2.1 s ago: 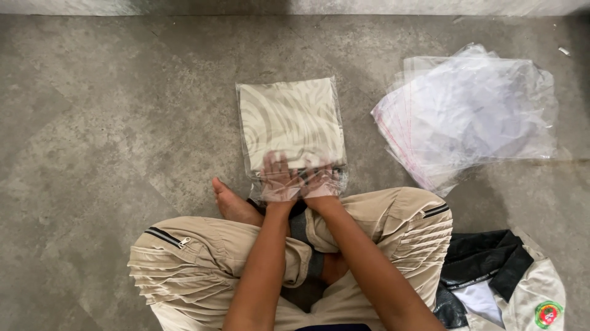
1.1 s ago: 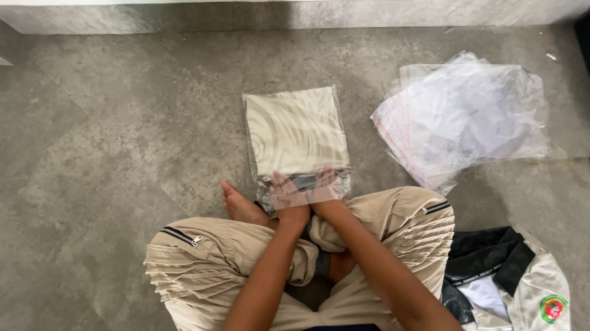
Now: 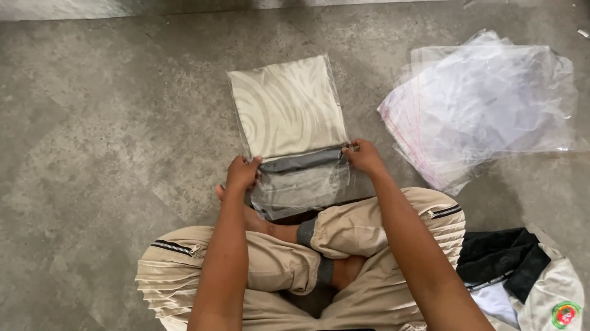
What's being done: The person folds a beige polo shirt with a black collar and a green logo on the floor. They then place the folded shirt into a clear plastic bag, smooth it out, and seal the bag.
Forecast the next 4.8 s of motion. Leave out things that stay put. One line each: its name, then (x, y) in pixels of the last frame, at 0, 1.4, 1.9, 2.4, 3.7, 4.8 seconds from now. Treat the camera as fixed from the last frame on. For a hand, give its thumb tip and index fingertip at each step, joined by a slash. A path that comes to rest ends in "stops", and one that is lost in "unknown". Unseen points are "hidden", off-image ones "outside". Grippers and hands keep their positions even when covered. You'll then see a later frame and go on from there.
folded beige polo shirt: (289, 112) (288, 115) (289, 113) (290, 113) (296, 124) (295, 124)
clear plastic bag: (290, 129) (289, 121) (289, 115) (290, 114) (296, 125) (296, 124)
left hand: (257, 158)/(245, 161) (286, 185)/(282, 184) (256, 148)/(260, 152) (248, 147)/(253, 150) (254, 152)/(253, 161) (294, 163)/(286, 154)
right hand: (345, 149)/(350, 145) (320, 162)/(322, 160) (324, 176)/(325, 156) (350, 145)/(350, 144) (352, 138)/(354, 145) (307, 167)/(309, 152)

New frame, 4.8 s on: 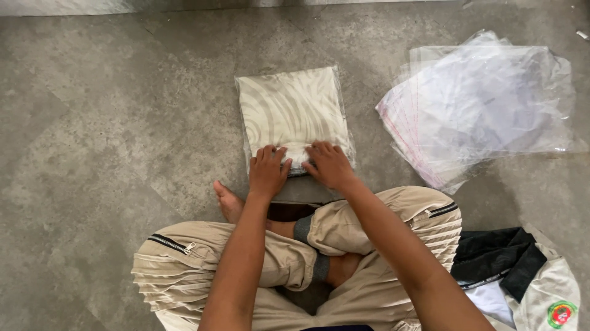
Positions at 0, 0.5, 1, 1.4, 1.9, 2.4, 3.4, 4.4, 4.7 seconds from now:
folded beige polo shirt: (293, 121) (292, 123) (293, 123) (291, 122) (291, 123) (293, 124) (290, 128) (312, 141) (297, 145)
clear plastic bag: (294, 121) (292, 123) (293, 123) (291, 122) (291, 123) (294, 125) (291, 129) (314, 142) (297, 145)
left hand: (291, 160)/(284, 151) (276, 157)/(270, 150) (275, 157)/(269, 150) (300, 169)/(291, 152) (288, 162)/(278, 152) (282, 161)/(272, 150) (309, 190)/(300, 155) (294, 149)/(297, 143) (256, 143)/(238, 154)
right hand: (304, 164)/(307, 149) (323, 147)/(329, 136) (326, 150)/(335, 145) (319, 151)/(326, 137) (324, 152)/(330, 147) (303, 168)/(304, 151) (332, 153)/(338, 151) (344, 135)/(339, 135) (354, 132)/(355, 138)

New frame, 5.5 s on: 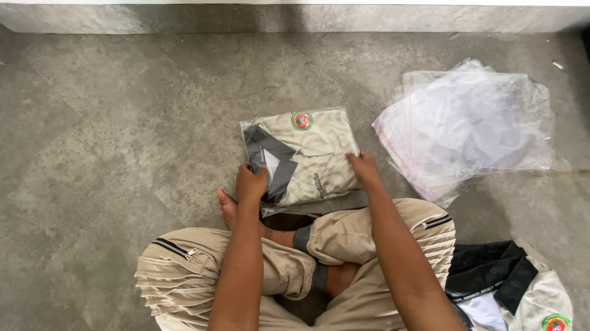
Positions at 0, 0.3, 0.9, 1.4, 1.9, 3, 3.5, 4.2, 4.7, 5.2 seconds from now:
folded beige polo shirt: (302, 157) (303, 157) (293, 145) (292, 138) (294, 139) (295, 144) (298, 154) (299, 154) (302, 160) (302, 160)
clear plastic bag: (301, 158) (302, 157) (292, 143) (291, 136) (293, 137) (294, 143) (297, 152) (298, 152) (301, 158) (301, 158)
left hand: (266, 165)/(246, 167) (267, 170)/(255, 174) (262, 167)/(251, 169) (273, 168)/(257, 166) (266, 167)/(252, 166) (269, 171)/(248, 166) (268, 172)/(254, 163) (270, 170)/(251, 164) (272, 169)/(254, 160) (297, 176)/(280, 157)
right hand: (345, 155)/(353, 155) (343, 156)/(351, 155) (318, 181)/(315, 189) (344, 158)/(351, 155) (337, 161)/(343, 162) (337, 162)/(348, 154) (340, 166)/(348, 153) (336, 162)/(348, 153) (339, 165)/(353, 151) (319, 173)/(325, 152)

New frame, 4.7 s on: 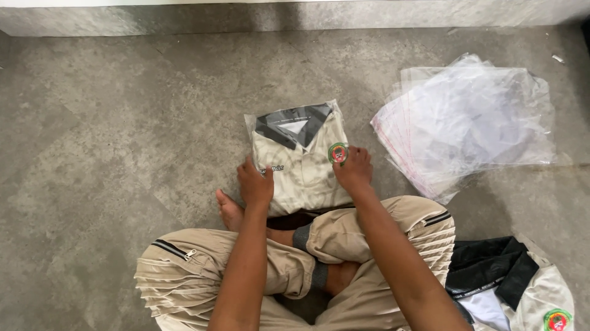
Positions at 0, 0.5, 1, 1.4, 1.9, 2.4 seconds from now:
left hand: (269, 169)/(252, 160) (295, 175)/(278, 157) (270, 166)/(252, 164) (273, 161)/(259, 162) (277, 163)/(262, 163) (277, 170)/(267, 162)
right hand: (337, 164)/(351, 149) (317, 171)/(323, 151) (339, 156)/(350, 151) (336, 154)/(343, 153) (339, 159)/(344, 158) (336, 162)/(341, 156)

